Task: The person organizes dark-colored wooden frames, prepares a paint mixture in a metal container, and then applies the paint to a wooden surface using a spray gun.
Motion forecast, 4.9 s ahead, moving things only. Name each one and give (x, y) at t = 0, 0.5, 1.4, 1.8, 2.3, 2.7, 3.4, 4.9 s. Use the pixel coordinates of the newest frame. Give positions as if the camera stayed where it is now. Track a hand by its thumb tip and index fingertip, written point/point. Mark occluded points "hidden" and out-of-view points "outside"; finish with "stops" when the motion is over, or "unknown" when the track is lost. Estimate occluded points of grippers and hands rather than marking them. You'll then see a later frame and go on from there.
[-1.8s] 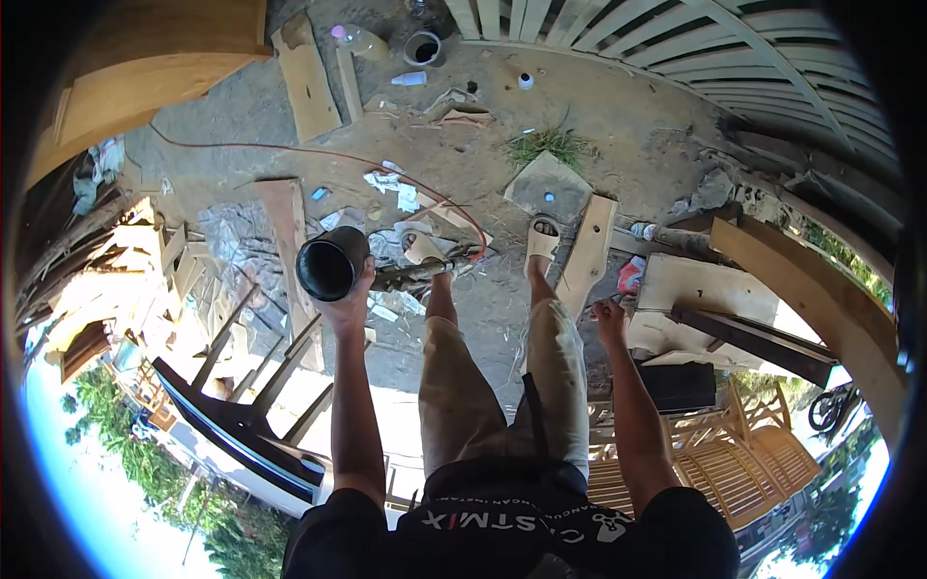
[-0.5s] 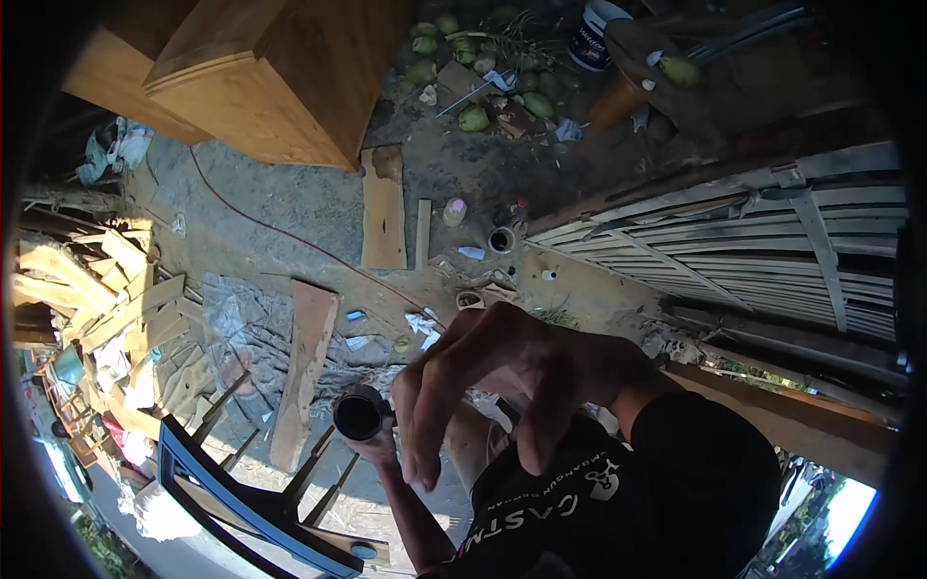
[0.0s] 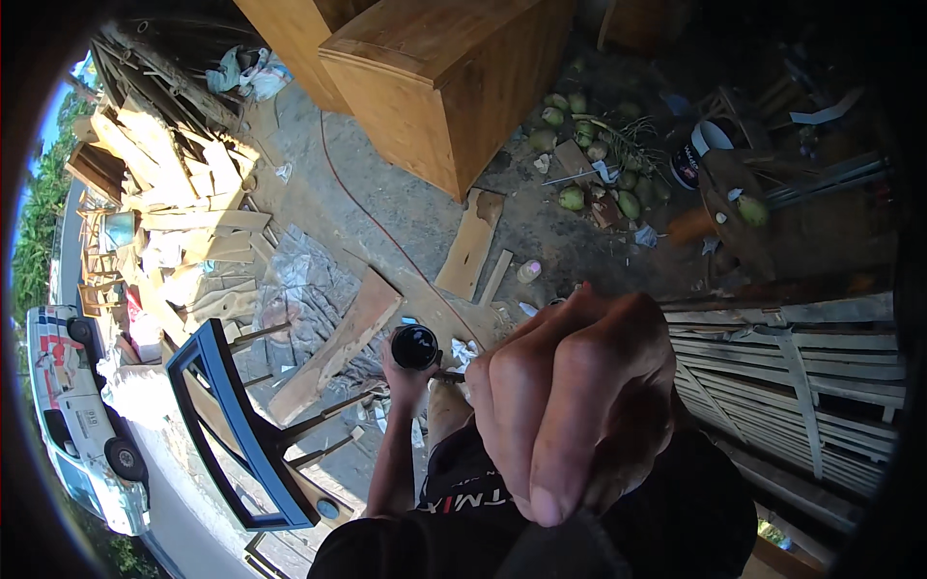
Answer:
spray gun with metal paint cup: (416, 349) (369, 332) (410, 407) (444, 433) (378, 493) (363, 513) (311, 462) (336, 552)
round paint cup lid: (327, 508) (327, 508) (327, 508) (327, 508) (331, 512) (329, 508) (283, 476) (307, 544)
red air hose: (380, 226) (347, 232) (445, 313) (387, 344) (294, 391) (270, 394) (247, 371) (332, 493)
left hand: (439, 361)/(403, 334) (391, 349)/(376, 318) (431, 414)/(409, 395) (462, 440)/(422, 419) (390, 488)/(356, 490) (369, 502)/(346, 513) (310, 449)/(284, 467) (402, 534)/(400, 527)
right hand: (617, 539)/(540, 510) (399, 376)/(396, 369) (555, 449)/(559, 446) (533, 395)/(532, 387) (347, 517)/(325, 509) (339, 510)/(319, 511) (295, 472)/(274, 492) (375, 573)/(377, 563)

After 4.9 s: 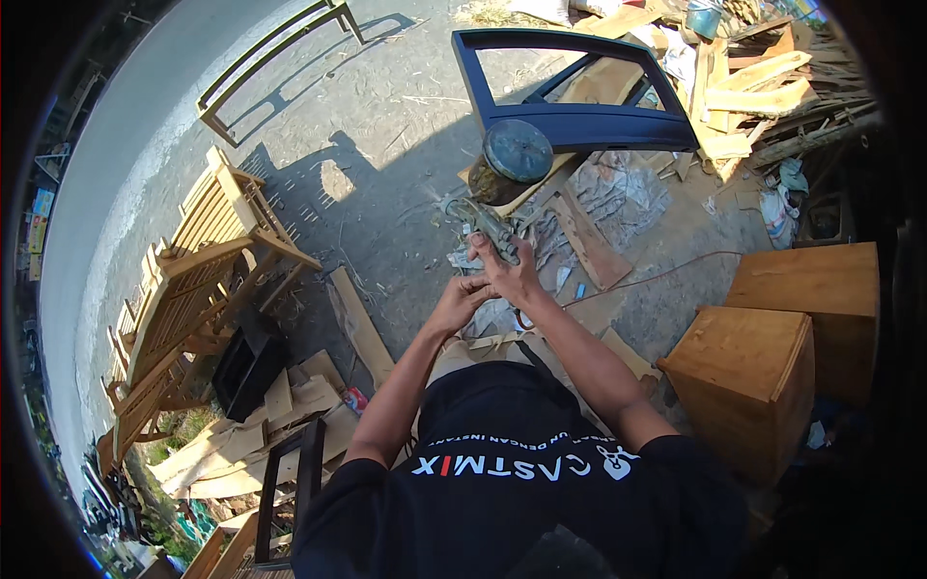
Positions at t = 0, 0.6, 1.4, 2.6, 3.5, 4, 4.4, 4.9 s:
spray gun with metal paint cup: (492, 185) (484, 185) (475, 182) (497, 188) (561, 209) (553, 198) (596, 194) (600, 193)
round paint cup lid: (517, 149) (497, 146) (494, 144) (542, 156) (599, 194) (589, 174) (633, 177) (631, 172)
red air hose: (652, 276) (675, 309) (671, 287) (620, 282) (624, 259) (624, 262) (640, 259) (648, 256)
left hand: (497, 289)/(505, 288) (484, 290)/(487, 289) (480, 280)/(482, 284) (493, 289)/(502, 285) (528, 292)/(533, 293) (530, 287)/(536, 287) (555, 280)/(562, 278) (564, 277)/(569, 276)
right hand: (472, 244)/(472, 244) (474, 239)/(473, 239) (469, 235)/(467, 232) (479, 241)/(471, 245) (535, 236)/(528, 243) (532, 228)/(530, 232) (570, 215)/(561, 230) (576, 211)/(567, 230)

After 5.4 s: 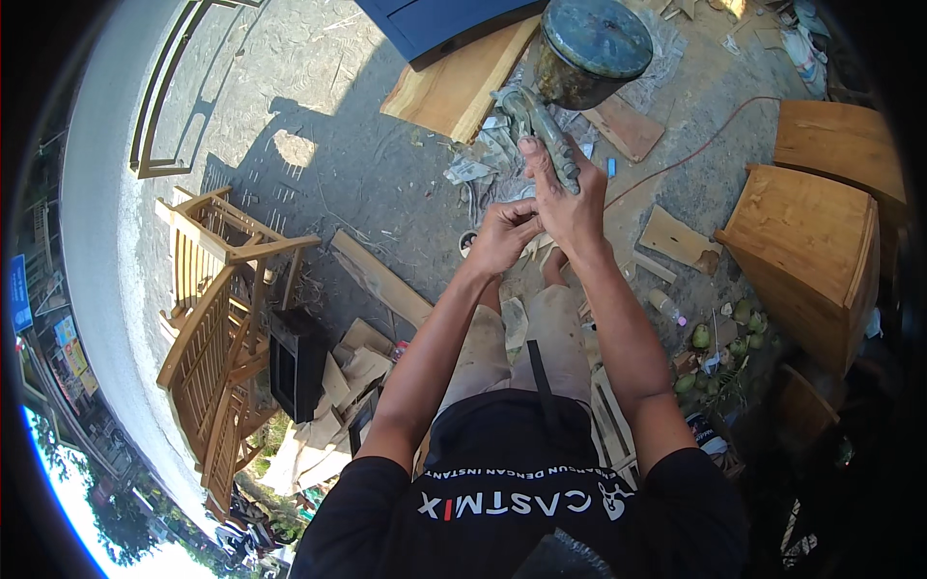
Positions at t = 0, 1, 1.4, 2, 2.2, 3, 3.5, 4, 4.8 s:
spray gun with metal paint cup: (562, 83) (672, 75) (571, 85) (699, 113) (761, 96) (742, 74) (632, 46) outside outside
round paint cup lid: (598, 35) (716, 54) (612, 42) (747, 115) (803, 104) (785, 93) (705, 63) outside outside
dark painted wooden frame with wide panel: (446, 22) (446, 22) (446, 22) (446, 22) (446, 22) outside outside outside outside
red air hose: (684, 162) (716, 135) (696, 149) (792, 125) (666, 214) (751, 25) (671, 2) outside outside
left hand: (550, 221)/(557, 213) (495, 368)/(472, 335) (496, 365)/(477, 333) (286, 170)/(301, 161) (285, 38)/(283, 44) outside outside outside (393, 92)/(410, 85)
right hand: (523, 146)/(530, 148) (628, 97)/(618, 114) (545, 145)/(544, 146) (655, 156)/(642, 151) (713, 117)/(700, 117) (700, 83)/(690, 84) (580, 64)/(572, 67) (416, 37)/(431, 46) (346, 8)/(366, 21)

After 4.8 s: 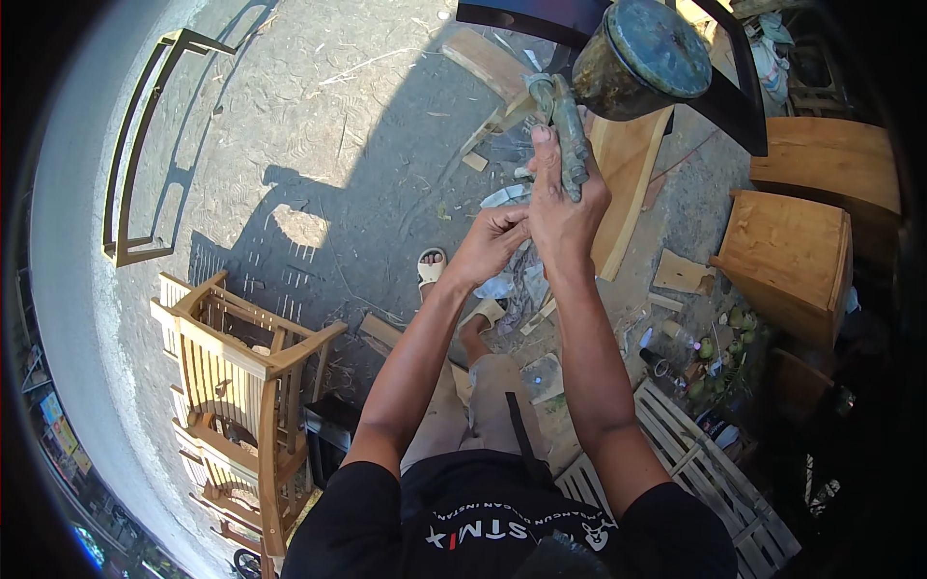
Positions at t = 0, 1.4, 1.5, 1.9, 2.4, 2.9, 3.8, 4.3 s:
spray gun with metal paint cup: (601, 90) (632, 87) (657, 101) (680, 111) (563, 49) (707, 128) (615, 41) (732, 141)
round paint cup lid: (659, 48) (690, 53) (714, 75) (736, 89) (596, 11) (752, 109) outside (767, 118)
red air hose: (684, 158) (684, 142) (696, 152) (707, 172) (704, 162) (734, 178) (724, 205) (761, 191)
left hand: (537, 225)/(551, 217) (559, 215)/(571, 212) (563, 218)/(575, 216) (456, 369)/(440, 342) (457, 407)/(445, 367) (453, 407)/(445, 367) (470, 390)/(460, 357) (423, 359)/(416, 357)
right hand: (538, 133)/(541, 148) (576, 118)/(574, 128) (604, 131)/(598, 139) (626, 144)/(618, 150) (510, 109)/(523, 125) (659, 151)/(652, 158) (582, 104)/(584, 112) (698, 164)/(687, 170)

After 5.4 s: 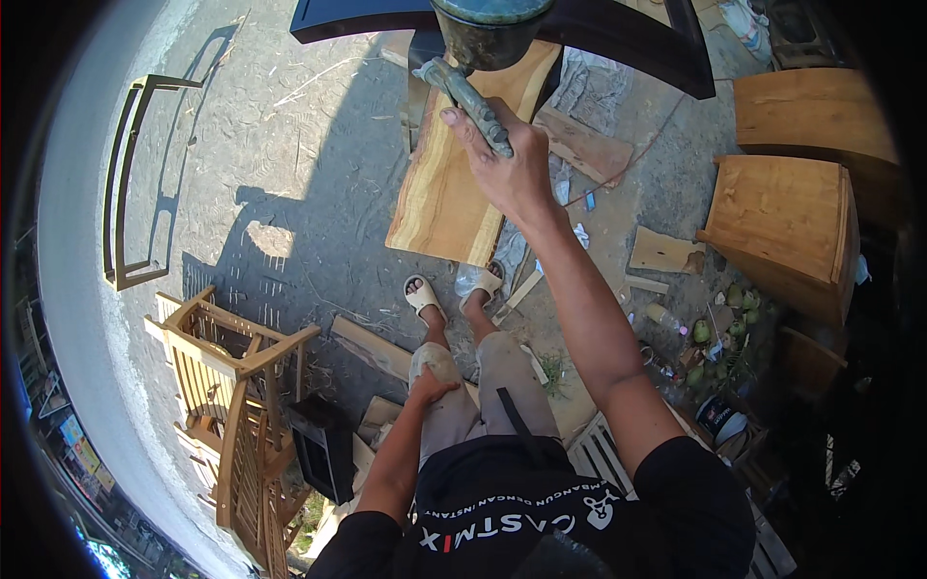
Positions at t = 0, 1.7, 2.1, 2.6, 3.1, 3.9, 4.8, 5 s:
spray gun with metal paint cup: (478, 49) (684, 112) (713, 131) (769, 168) (754, 170) (666, 117) (337, 45) (299, 50)
round paint cup lid: (492, 7) (718, 83) (745, 105) (799, 158) (786, 161) (713, 97) hidden hidden
red air hose: (645, 148) (741, 163) (740, 169) (697, 212) (689, 210) (584, 249) (519, 173) (509, 169)
left hand: (457, 386)/(418, 361) (472, 377)/(437, 356) (468, 374)/(442, 359) (470, 375)/(440, 355) (477, 381)/(432, 356) (466, 380)/(426, 352) stops
right hand: (447, 119)/(466, 123) (656, 155)/(651, 157) (683, 162)/(676, 165) (738, 182)/(730, 180) (720, 186)/(712, 192) (620, 156)/(618, 159) (324, 122)/(366, 105) (298, 119)/(341, 102)

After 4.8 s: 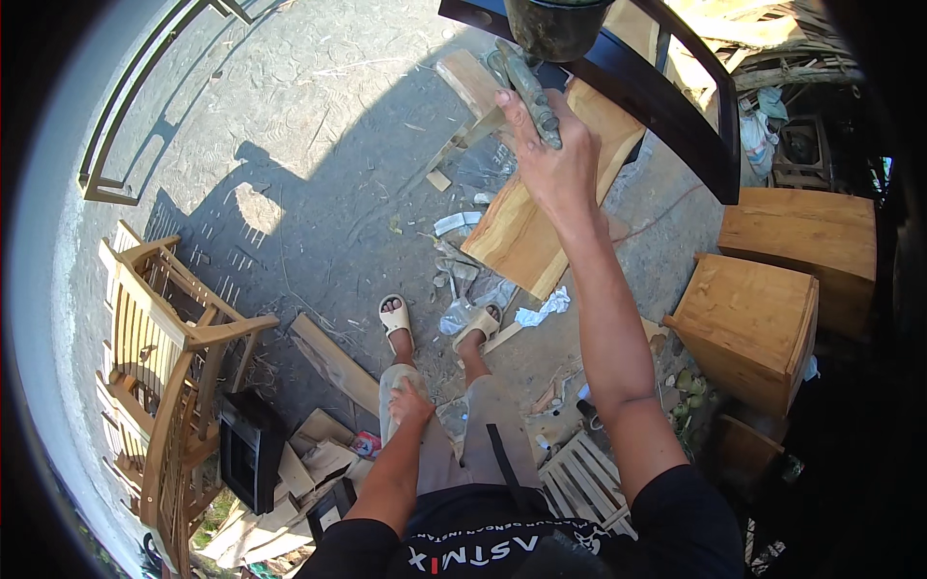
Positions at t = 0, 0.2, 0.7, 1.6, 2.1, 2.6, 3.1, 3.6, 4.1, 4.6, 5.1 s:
spray gun with metal paint cup: (545, 38) (503, 16) (536, 29) (715, 225) (755, 260) (786, 254) (820, 227) (779, 196) (762, 207) (769, 178) (762, 203)
round paint cup lid: hidden hidden hidden (745, 211) (778, 250) (809, 261) (841, 239) (787, 184) (761, 183) (774, 155) (763, 178)
red air hose: (652, 226) (646, 219) (662, 220) (768, 228) (679, 368) (736, 275) (785, 222) (773, 243) (784, 210) stops
left hand: (433, 408)/(400, 378) (433, 407)/(400, 378) (430, 406)/(401, 377) (389, 406)/(374, 404) (424, 363)/(418, 370) (478, 334)/(462, 340) (598, 232)/(580, 235) (590, 281)/(567, 294) (673, 325)/(652, 330) (668, 335)/(648, 341) (670, 337)/(650, 342)
right hand: (500, 96)/(519, 103) (466, 76)/(496, 87) (492, 92)/(517, 105) (681, 244)/(673, 246) (733, 274)/(720, 273) (770, 275)/(752, 265) (815, 252)/(794, 239) (784, 228)/(775, 222) (767, 234)/(763, 228) (771, 207)/(761, 205) (767, 231)/(762, 229)

